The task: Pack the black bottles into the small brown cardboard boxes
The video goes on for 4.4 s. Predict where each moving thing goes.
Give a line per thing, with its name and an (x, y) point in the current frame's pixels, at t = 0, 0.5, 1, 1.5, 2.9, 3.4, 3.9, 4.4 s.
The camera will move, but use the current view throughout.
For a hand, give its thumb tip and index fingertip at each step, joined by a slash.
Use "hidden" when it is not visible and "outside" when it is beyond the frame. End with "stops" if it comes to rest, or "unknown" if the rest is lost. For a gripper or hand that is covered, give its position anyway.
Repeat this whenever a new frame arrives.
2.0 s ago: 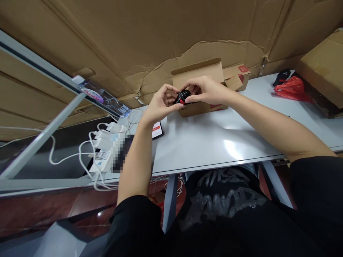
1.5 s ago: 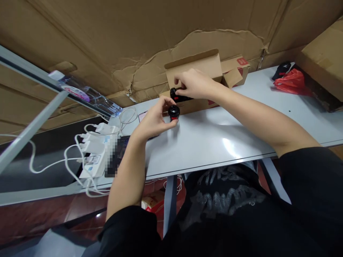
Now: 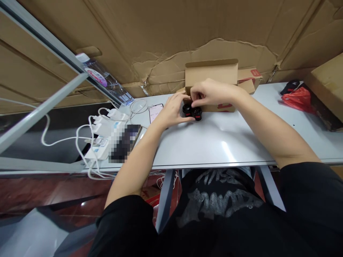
black bottle with red label: hidden (198, 88) (196, 94) (199, 85) (207, 109) (211, 113) stops
black bottle with red label: hidden hidden hidden hidden hidden (200, 94) (200, 93) (215, 95)
left hand: (193, 119)/(191, 100) (198, 117)/(199, 108) (187, 120)/(192, 105) (195, 115)/(189, 100) (189, 115)/(190, 109) (191, 115)/(191, 109) (197, 118)/(191, 103) (195, 115)/(195, 102)
right hand: (194, 105)/(194, 104) (197, 95)/(194, 93) (198, 87)/(189, 81) (193, 79)/(191, 79) (205, 114)/(203, 110) (201, 97)/(193, 98) (200, 98)/(190, 96) (218, 89)/(210, 92)

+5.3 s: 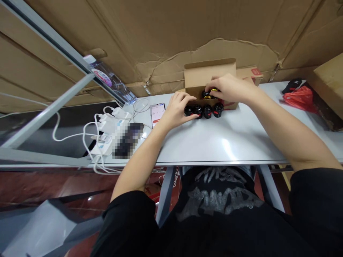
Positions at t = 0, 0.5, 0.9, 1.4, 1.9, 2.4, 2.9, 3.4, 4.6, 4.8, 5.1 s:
black bottle with red label: (207, 95) (206, 94) (203, 84) (188, 103) (212, 101) (228, 110) stops
black bottle with red label: hidden hidden hidden hidden hidden (206, 94) (206, 94) (206, 94) (183, 106) (183, 122) (189, 121)
left hand: (196, 114)/(194, 100) (189, 115)/(185, 109) (191, 104)/(184, 97) (197, 108)/(184, 97) (203, 114)/(195, 97) (203, 119)/(208, 116) (193, 111)/(192, 100) (191, 118)/(193, 102) (185, 113)/(184, 102) (185, 127)/(185, 119) (187, 127)/(190, 118)
right hand: (210, 93)/(206, 94) (212, 96)/(208, 100) (204, 81)/(203, 81) (192, 103)/(187, 94) (209, 109)/(207, 103) (216, 113)/(225, 107) (218, 116)/(224, 108) (211, 92)/(219, 92) (197, 88)/(199, 93) (205, 91)/(201, 89) (207, 96)/(203, 90)

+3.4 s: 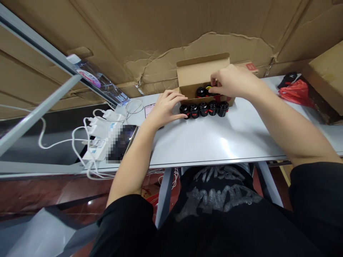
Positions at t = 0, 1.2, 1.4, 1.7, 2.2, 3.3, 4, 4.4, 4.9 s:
black bottle with red label: (201, 92) (177, 105) (178, 122) (184, 120) stops
black bottle with red label: hidden (202, 90) (203, 91) (203, 90) (201, 84) (194, 118) stops
black bottle with red label: hidden hidden hidden hidden hidden (211, 89) (200, 77) (188, 98) (203, 119)
left hand: (187, 117)/(188, 100) (179, 112)/(178, 101) (181, 127)/(180, 119) (183, 126)/(185, 117) (179, 107)/(177, 99) (184, 122)/(178, 113) (195, 121)/(195, 112) (190, 104)/(184, 91) (202, 124)/(207, 112)
right hand: (206, 90)/(214, 89) (190, 86)/(194, 91) (200, 88)/(196, 86) (202, 94)/(197, 88) (198, 86)/(194, 79) (206, 92)/(208, 90) (208, 82)/(204, 73) (190, 99)/(195, 89) (214, 94)/(214, 89)

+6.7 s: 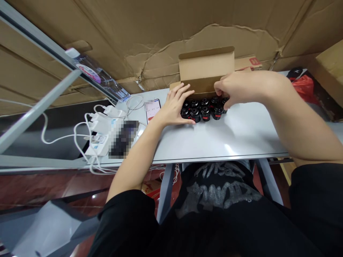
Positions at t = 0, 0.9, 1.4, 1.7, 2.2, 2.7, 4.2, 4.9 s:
black bottle with red label: (224, 104) (222, 103) (226, 105) (230, 106) (235, 107) (234, 97) (198, 79) (199, 80)
left hand: (195, 127)/(194, 93) (198, 120)/(194, 94) (181, 93)/(178, 99) (176, 87)/(175, 89) (181, 91)/(179, 90) (181, 90)/(179, 90) (179, 88)/(175, 94) (185, 93)/(183, 91)
right hand: (218, 110)/(219, 99) (218, 115)/(215, 100) (231, 108)/(226, 102) (232, 110)/(231, 102) (234, 113)/(230, 109) (232, 106)/(226, 97) (196, 90)/(192, 78) (194, 88)/(188, 78)

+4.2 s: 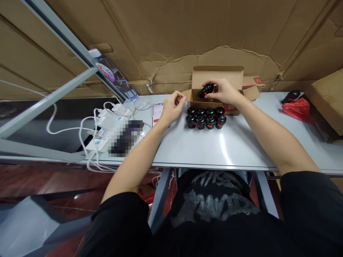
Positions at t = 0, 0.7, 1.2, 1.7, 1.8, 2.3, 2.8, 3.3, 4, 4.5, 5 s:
black bottle with red label: (206, 90) (207, 91) (206, 91) (207, 91) (207, 92) (207, 90) (209, 89) (206, 90) (197, 93) (197, 95) (197, 97)
black bottle with red label: (191, 121) (191, 121) (191, 121) (191, 121) (191, 121) (191, 121) (191, 121) (191, 121) (191, 121) (191, 121) (185, 128)
left hand: (187, 96)/(183, 101) (192, 101)/(190, 99) (191, 102)/(190, 98) (186, 96)/(185, 92) (189, 95)/(187, 92) (206, 95)/(205, 85) (206, 93)/(207, 86) (202, 94)/(205, 90) (196, 100)/(195, 96) (199, 99)/(195, 96) (188, 133)/(189, 128)
right hand: (203, 100)/(200, 89) (201, 98)/(197, 88) (202, 100)/(198, 91) (202, 98)/(201, 91) (203, 99)/(200, 92) (204, 99)/(202, 84) (206, 98)/(203, 85) (203, 100)/(198, 84) (207, 97)/(201, 93) (206, 98)/(202, 97) (201, 97)/(201, 97)

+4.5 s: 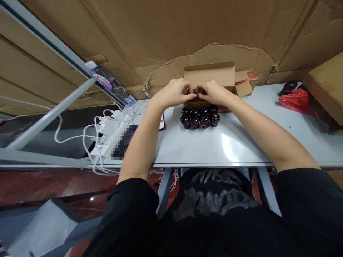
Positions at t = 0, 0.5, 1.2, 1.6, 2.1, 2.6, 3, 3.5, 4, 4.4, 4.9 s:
black bottle with red label: (185, 121) (180, 128) (186, 87) (179, 87) (161, 81) (175, 88) (182, 91) (181, 90) (177, 85) (181, 86) (186, 89)
left hand: (193, 98)/(188, 96) (184, 133)/(185, 127) (188, 93)/(186, 84) (179, 90)/(178, 83) (161, 83)/(159, 77) (175, 89)/(175, 83) (183, 93)/(182, 87) (181, 94)/(179, 87) (173, 88)/(174, 77) (180, 91)/(185, 80) (187, 95)/(185, 83)

